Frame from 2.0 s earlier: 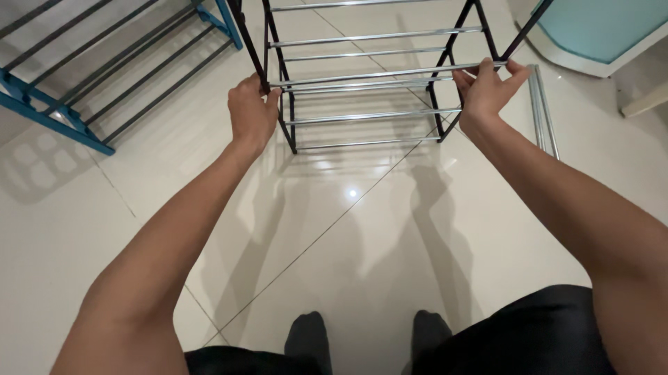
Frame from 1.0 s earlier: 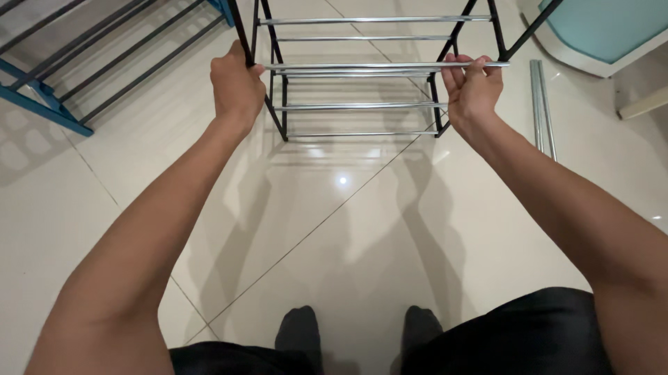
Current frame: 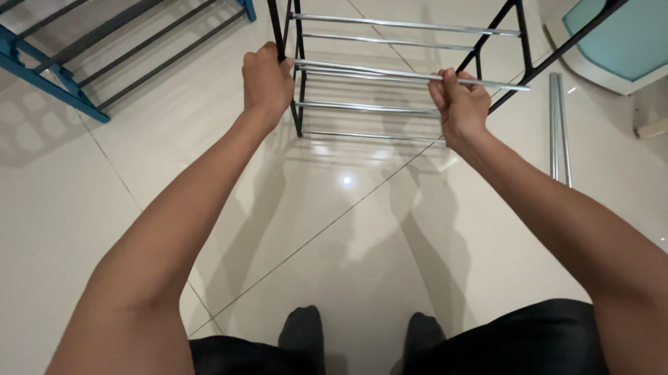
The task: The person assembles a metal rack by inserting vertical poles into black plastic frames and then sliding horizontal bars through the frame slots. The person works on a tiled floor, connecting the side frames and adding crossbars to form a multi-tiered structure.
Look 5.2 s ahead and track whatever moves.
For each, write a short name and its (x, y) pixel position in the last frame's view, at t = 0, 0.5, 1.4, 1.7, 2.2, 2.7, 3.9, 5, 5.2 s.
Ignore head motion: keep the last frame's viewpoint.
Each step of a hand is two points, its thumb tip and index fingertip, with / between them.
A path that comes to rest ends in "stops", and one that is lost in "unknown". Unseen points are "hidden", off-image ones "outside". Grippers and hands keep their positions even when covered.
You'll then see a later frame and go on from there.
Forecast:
chrome metal rod: (409, 75) (407, 73) (385, 78) (386, 78) (385, 77) stops
left hand: (289, 62)/(280, 66) (307, 77)/(289, 74) (456, 94)/(451, 87) (457, 88)/(447, 86) (454, 87)/(446, 84) (449, 86)/(443, 84) (430, 80)/(440, 80) (441, 82)/(441, 82) (444, 83)/(441, 82)
right hand: (451, 70)/(449, 74) (453, 67)/(448, 70) (517, 70)/(531, 66) (517, 71)/(514, 75) (520, 71)/(514, 75) (521, 70)/(514, 79) (523, 73)/(513, 78) (520, 74)/(512, 84) (528, 73)/(518, 84)

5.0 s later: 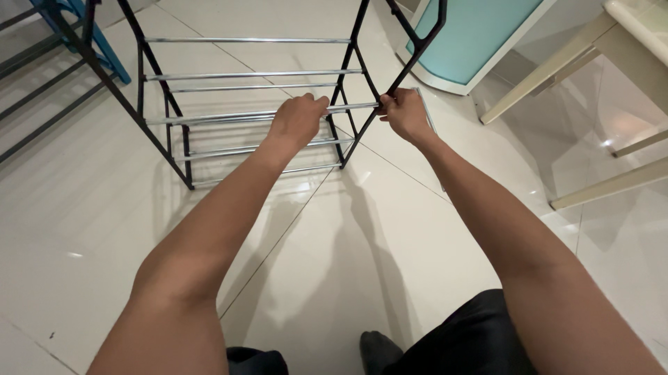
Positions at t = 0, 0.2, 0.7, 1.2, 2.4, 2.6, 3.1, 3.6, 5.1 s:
black-framed shoe rack with chrome bars: (259, 90) (260, 89) (260, 88) (262, 92) (258, 90) (258, 89) (259, 88) (256, 90) (278, 90)
chrome metal rod: (263, 114) (265, 114) (267, 115) (268, 118) (263, 117) (263, 116) (264, 117) (263, 117) (287, 108)
left hand: (321, 111)/(322, 111) (325, 112)/(322, 111) (328, 113)/(325, 114) (330, 111)/(325, 110) (328, 110)/(322, 111) (328, 110)/(320, 111) (328, 110)/(318, 111) (328, 109)/(319, 112) (178, 136)/(169, 146)

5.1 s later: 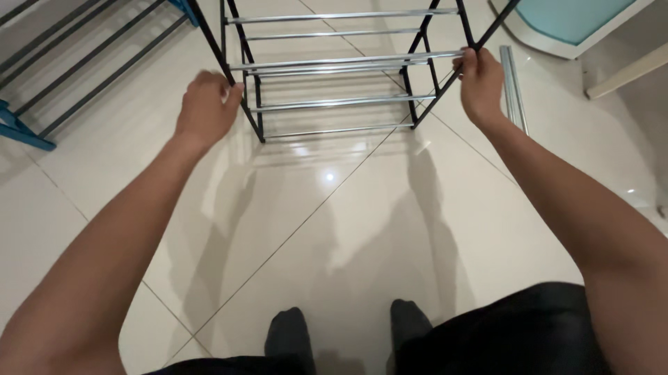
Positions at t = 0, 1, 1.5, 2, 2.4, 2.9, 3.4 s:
black-framed shoe rack with chrome bars: (340, 40) (337, 39) (334, 40) (313, 43) (305, 49) (320, 50) (400, 2)
chrome metal rod: (348, 60) (350, 63) (348, 63) (314, 76) (302, 83) (327, 86) (388, 39)
left hand: (238, 83)/(228, 93) (243, 82)/(227, 98) (244, 86)/(235, 92) (214, 74)/(197, 57) (165, 33)/(174, 27) (174, 26)/(198, 33) (205, 29)/(201, 17)
right hand: (469, 48)/(459, 54) (474, 38)/(459, 56) (444, 46)/(457, 42) (450, 85)/(435, 78) (429, 58)/(419, 64) (451, 48)/(444, 44) outside

